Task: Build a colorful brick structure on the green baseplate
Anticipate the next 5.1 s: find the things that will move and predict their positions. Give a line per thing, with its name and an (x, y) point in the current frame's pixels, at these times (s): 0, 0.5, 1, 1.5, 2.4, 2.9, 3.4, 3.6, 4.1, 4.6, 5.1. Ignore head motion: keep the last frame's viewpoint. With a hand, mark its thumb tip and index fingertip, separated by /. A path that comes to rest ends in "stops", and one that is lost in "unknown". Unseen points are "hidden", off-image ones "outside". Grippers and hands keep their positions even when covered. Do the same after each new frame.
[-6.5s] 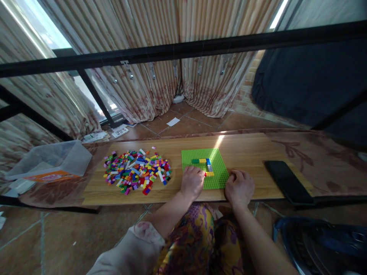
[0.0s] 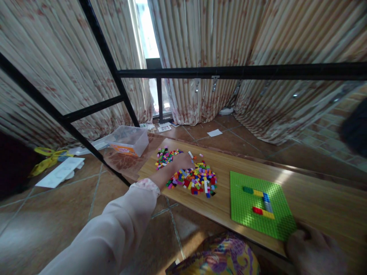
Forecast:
blue brick: hidden hidden (202, 166) (214, 186) (211, 187) (214, 188) (219, 190) (215, 188) (210, 187) (226, 193) (251, 204)
small orange brick: hidden hidden hidden hidden (212, 190) (216, 191) (218, 194) (217, 192) (217, 194) (219, 194) (221, 194)
left hand: (193, 167)/(192, 167) (190, 159)/(194, 161) (201, 170)/(206, 160) (212, 190)/(212, 183) (210, 184)/(208, 183) (217, 189)/(214, 184) (220, 191)/(215, 185) (218, 190)/(214, 185) (211, 184)/(209, 183) (228, 190)/(226, 188) (239, 206)/(248, 191)

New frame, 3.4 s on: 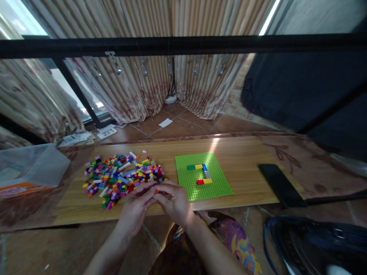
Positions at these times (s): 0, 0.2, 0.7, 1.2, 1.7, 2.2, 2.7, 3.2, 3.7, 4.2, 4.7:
blue brick: (157, 187) (153, 187) (151, 188) (168, 185) (193, 182) (194, 181) (191, 180) (189, 174) stops
small orange brick: (157, 192) (156, 190) (163, 189) stops
left hand: (156, 189)/(154, 183) (155, 189)/(153, 184) (149, 184)/(150, 183) (168, 181)/(168, 180) (185, 190)/(189, 172) (192, 187)/(193, 169) (191, 185)/(190, 167) (187, 180)/(186, 163) (189, 179)/(185, 162) (188, 179)/(186, 162) (184, 180)/(182, 164)
right hand: (153, 195)/(149, 191) (155, 193)/(151, 190) (165, 192)/(158, 184) (169, 191)/(165, 180) (196, 186)/(191, 179) (202, 180)/(199, 175) (212, 175)/(208, 173) (209, 175)/(205, 173) (205, 175)/(200, 173) (207, 172)/(205, 170) (205, 172)/(204, 170)

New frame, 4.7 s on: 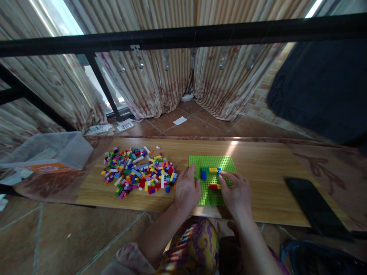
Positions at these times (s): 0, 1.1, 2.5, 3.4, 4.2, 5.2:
left hand: (197, 181)/(196, 164) (199, 181)/(200, 167) (198, 183)/(202, 174) (197, 185)/(207, 170) (113, 217)/(121, 203) (126, 200)/(128, 188)
right hand: (221, 177)/(220, 174) (206, 175)/(204, 176) (233, 168)/(228, 166) (236, 185)/(232, 180) (149, 207)/(150, 202) (138, 190)/(143, 186)

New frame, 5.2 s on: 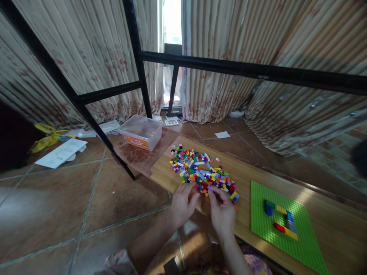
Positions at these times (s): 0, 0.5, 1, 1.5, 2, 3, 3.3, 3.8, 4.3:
dark green brick: hidden hidden hidden hidden (195, 164) (241, 212) (270, 225) (272, 217) (272, 218)
small light purple brick: (210, 189) (208, 199) hidden hidden hidden hidden hidden hidden hidden
left hand: (197, 195)/(198, 185) (208, 197)/(208, 206) (205, 183)/(209, 179) (187, 170)/(194, 162) (193, 168)/(197, 161) (244, 216)/(240, 210) (266, 226)/(267, 222) (265, 218)/(268, 209) (271, 226)/(270, 208)
right hand: (211, 192)/(210, 189) (208, 205)/(206, 198) (220, 188)/(218, 185) (221, 199)/(217, 191) (227, 199)/(221, 192) (237, 220)/(240, 205) (272, 232)/(271, 220) (269, 223)/(271, 211) (305, 231)/(299, 226)

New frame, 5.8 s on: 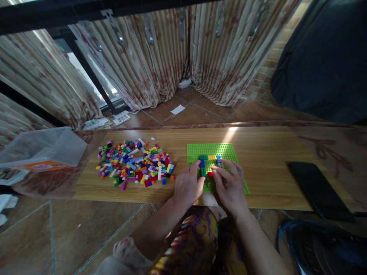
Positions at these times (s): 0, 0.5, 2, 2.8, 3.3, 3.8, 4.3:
left hand: (202, 178)/(200, 162) (201, 179)/(206, 169) (198, 185)/(206, 171) (196, 173)/(198, 167) (202, 169)/(199, 174) (203, 170)/(197, 177) (188, 170)/(191, 177)
right hand: (215, 171)/(211, 169) (230, 166)/(224, 166) (224, 168)/(220, 169) (211, 174)/(210, 171) (205, 176)/(205, 171) (205, 173)/(205, 173) (205, 177)/(204, 171)

